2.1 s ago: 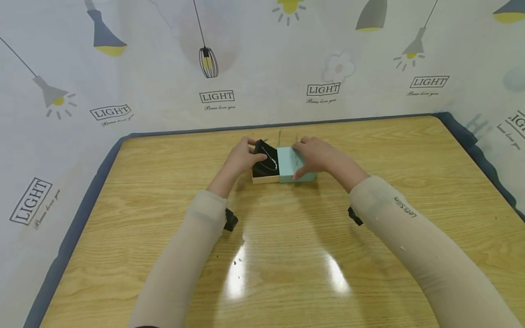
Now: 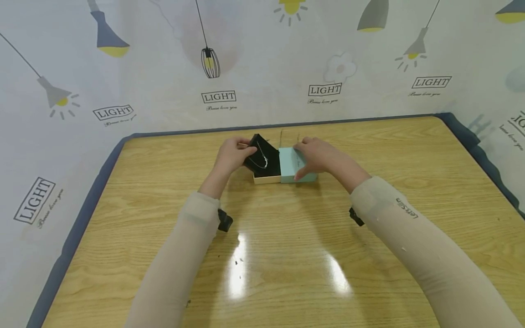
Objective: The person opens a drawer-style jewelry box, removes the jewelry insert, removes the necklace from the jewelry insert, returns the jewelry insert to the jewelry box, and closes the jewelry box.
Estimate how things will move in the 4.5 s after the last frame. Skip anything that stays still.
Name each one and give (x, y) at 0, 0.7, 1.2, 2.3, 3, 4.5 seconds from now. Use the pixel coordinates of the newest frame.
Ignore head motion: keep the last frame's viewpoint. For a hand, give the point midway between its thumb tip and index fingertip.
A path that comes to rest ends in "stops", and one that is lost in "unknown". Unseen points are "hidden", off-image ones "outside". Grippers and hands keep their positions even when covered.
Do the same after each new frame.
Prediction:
left hand: (255, 147) (256, 140) (257, 137) (257, 133) stops

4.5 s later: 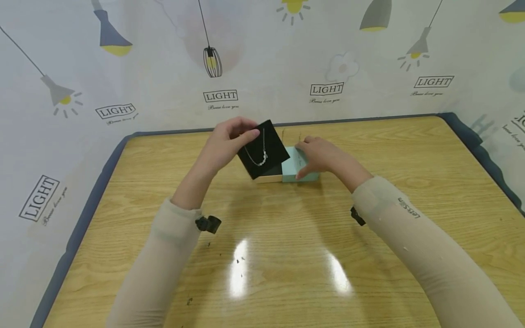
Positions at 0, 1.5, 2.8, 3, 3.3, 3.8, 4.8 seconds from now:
black foam jewelry insert: (262, 149) (271, 163) (269, 168) (267, 169) (266, 169) stops
silver necklace: (261, 159) (268, 173) (266, 178) (264, 178) (263, 178) stops
left hand: (260, 131) (272, 142) (271, 148) (269, 148) stops
right hand: (296, 162) (296, 161) (294, 159) (292, 159) (291, 159) (289, 162) (277, 168)

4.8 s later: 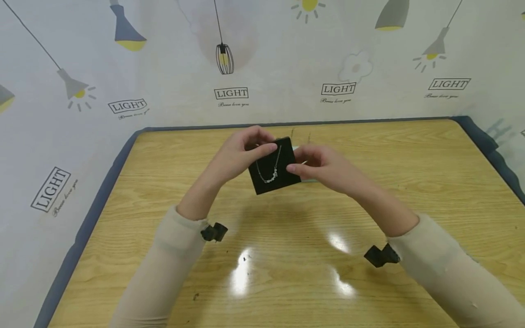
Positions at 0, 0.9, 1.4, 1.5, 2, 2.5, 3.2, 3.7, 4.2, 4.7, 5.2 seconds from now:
silver necklace: (271, 176) (274, 180) (276, 179) (277, 178) (277, 177) (278, 178) (279, 177) (279, 178) stops
left hand: (276, 146) (267, 144) (264, 145) (264, 146) (262, 148) (262, 150) stops

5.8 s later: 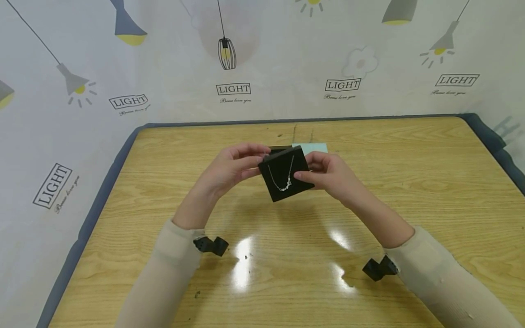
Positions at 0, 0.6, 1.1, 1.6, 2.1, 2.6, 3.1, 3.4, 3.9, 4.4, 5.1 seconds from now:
left hand: (265, 157) (263, 157) (261, 157) (260, 151) (259, 147) (261, 141) (263, 143) (264, 144) (272, 146) (273, 153) (277, 160)

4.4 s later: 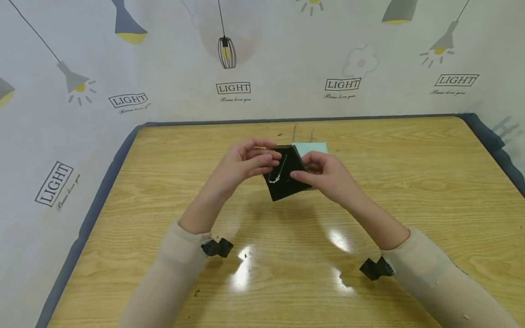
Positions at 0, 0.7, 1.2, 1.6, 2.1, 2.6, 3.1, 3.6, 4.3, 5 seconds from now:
left hand: (273, 152) (277, 159) (279, 162) (276, 162) (276, 167) (277, 167) (279, 168) (278, 169) (277, 165) (274, 160)

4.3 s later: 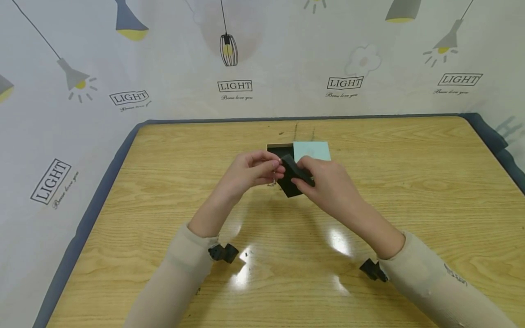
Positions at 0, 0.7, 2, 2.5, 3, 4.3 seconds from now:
silver necklace: (272, 181) (269, 177) (265, 171) (261, 169) (250, 167) (220, 161)
left hand: (279, 163) (276, 159) (267, 152) (261, 148) (250, 143) (219, 137)

